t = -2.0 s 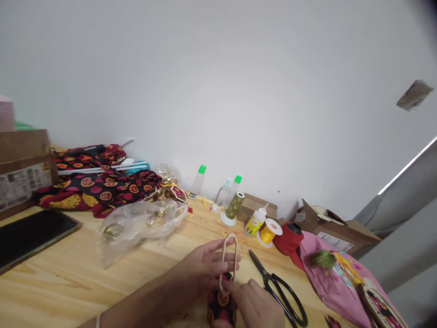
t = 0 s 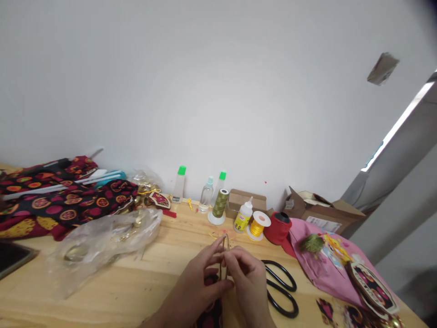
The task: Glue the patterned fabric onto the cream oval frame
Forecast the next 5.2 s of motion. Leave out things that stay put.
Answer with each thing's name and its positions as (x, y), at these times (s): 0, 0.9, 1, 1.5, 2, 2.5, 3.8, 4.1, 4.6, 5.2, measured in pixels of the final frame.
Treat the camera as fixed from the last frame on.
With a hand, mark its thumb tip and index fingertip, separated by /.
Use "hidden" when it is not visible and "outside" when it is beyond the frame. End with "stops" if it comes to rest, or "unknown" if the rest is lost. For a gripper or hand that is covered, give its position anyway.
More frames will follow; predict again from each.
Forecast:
cream oval frame: (225, 266) (207, 246) (208, 247) (208, 247) (210, 249) (212, 252) (198, 232) (211, 252) (217, 267) (219, 269)
white glue bottle with yellow label: (243, 216) (256, 223) (256, 235) (245, 247) (272, 246) (246, 243) (279, 248) (275, 244) (289, 234) (269, 240)
left hand: (228, 282)/(224, 237) (197, 234)/(217, 226) (198, 235)/(218, 227) (203, 235)/(219, 227) (202, 237)/(216, 227) (203, 241)/(217, 230) (191, 227)/(206, 220) (207, 241)/(219, 237) (211, 253)/(221, 239) (219, 262)/(224, 241)
right hand: (231, 250)/(223, 261) (263, 216)/(258, 209) (267, 220)/(256, 215) (258, 238)/(255, 216) (287, 242)/(280, 215) (255, 254)/(264, 215) (255, 241)/(253, 250) (253, 246)/(249, 244) (280, 234)/(272, 226) (255, 242)/(257, 226)

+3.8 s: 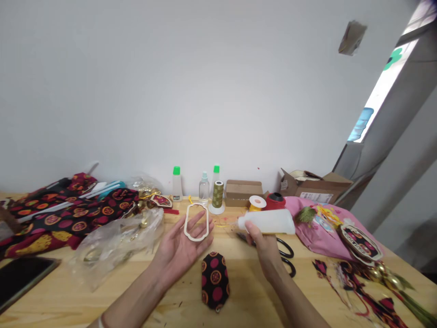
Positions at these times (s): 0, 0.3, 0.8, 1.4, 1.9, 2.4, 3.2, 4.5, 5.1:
cream oval frame: (197, 222) (210, 237) (216, 247) (220, 249) (213, 241) (220, 256) (220, 256) (222, 260) (221, 260)
white glue bottle with yellow label: (268, 222) (265, 220) (275, 208) (259, 217) (260, 201) (263, 218) stops
left hand: (189, 218)/(203, 211) (205, 228)/(217, 224) (209, 236)/(218, 225) (218, 243)/(222, 226) (209, 233)/(216, 219) (212, 246)/(221, 230) (212, 249)/(223, 231) stops
right hand: (246, 220)/(246, 228) (246, 225)/(243, 224) (266, 210)/(260, 205) (245, 220)/(247, 208) (252, 203)/(257, 193) (246, 220)/(259, 202) (246, 222)/(260, 203) (245, 222)/(253, 210) (244, 224)/(250, 216)

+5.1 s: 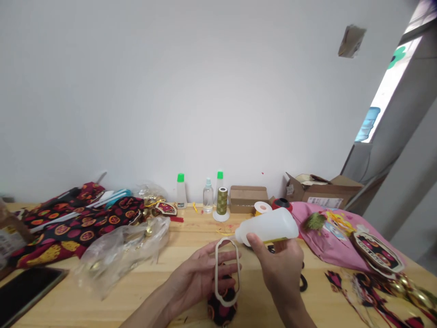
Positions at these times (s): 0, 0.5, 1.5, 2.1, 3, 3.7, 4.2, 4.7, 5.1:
cream oval frame: (227, 272) (226, 270) (225, 267) (225, 268) (223, 268) (220, 264) (223, 267) stops
left hand: (219, 261)/(230, 242) (218, 261)/(227, 241) (218, 254)/(226, 238) (220, 255)/(226, 240) (216, 256)/(225, 239) (215, 254)/(222, 235) (217, 257)/(227, 239) stops
right hand: (250, 233)/(256, 225) (254, 231)/(264, 216) (249, 234)/(263, 217) (250, 232)/(257, 225) (251, 232)/(259, 218) (251, 230)/(257, 219) (252, 232)/(259, 219) (255, 232)/(261, 222) (253, 233)/(259, 230)

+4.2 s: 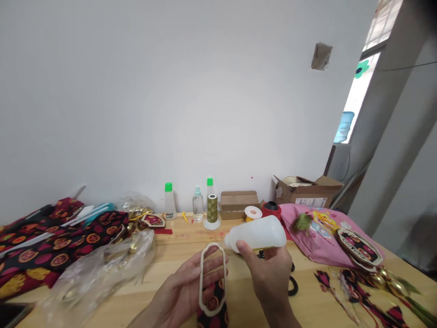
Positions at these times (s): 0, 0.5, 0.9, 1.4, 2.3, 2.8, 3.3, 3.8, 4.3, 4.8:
white glue bottle with yellow label: (257, 234) (262, 235) (259, 236) (262, 237) (262, 237) (259, 240) (257, 240) (258, 240) (256, 241) (279, 229)
right hand: (240, 240)/(247, 226) (243, 240)/(249, 229) (241, 241)/(247, 237) (242, 242)/(247, 239) (242, 242)/(248, 239) (238, 246)/(244, 243) (238, 245)/(245, 241) (238, 247)/(245, 243) (235, 250)/(242, 244) (263, 229)/(276, 212)

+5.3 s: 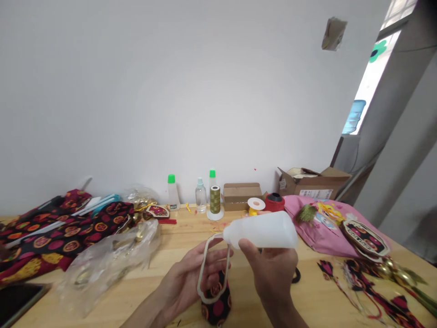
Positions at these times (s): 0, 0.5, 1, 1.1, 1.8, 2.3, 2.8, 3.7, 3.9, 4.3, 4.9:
cream oval frame: (214, 268) (216, 270) (214, 267) (214, 267) (210, 264) (210, 263) (204, 258) (206, 260) (203, 258) (202, 256) (208, 257)
left hand: (207, 257)/(219, 239) (209, 258)/(221, 239) (206, 256)/(218, 237) (205, 256)/(218, 237) (203, 254)/(216, 238) (201, 253)/(215, 239) (196, 245)/(212, 234) (197, 247)/(214, 238) (195, 246)/(212, 236) (194, 245)/(211, 235) (201, 241)/(217, 238)
right hand: (240, 238)/(252, 223) (240, 237)/(253, 226) (243, 234)/(254, 224) (242, 234)/(254, 224) (243, 234)/(253, 227) (244, 234)/(255, 227) (246, 232)/(257, 217) (241, 239)/(251, 235) (238, 243)/(249, 238) (236, 247)/(247, 239) (237, 238)/(252, 211)

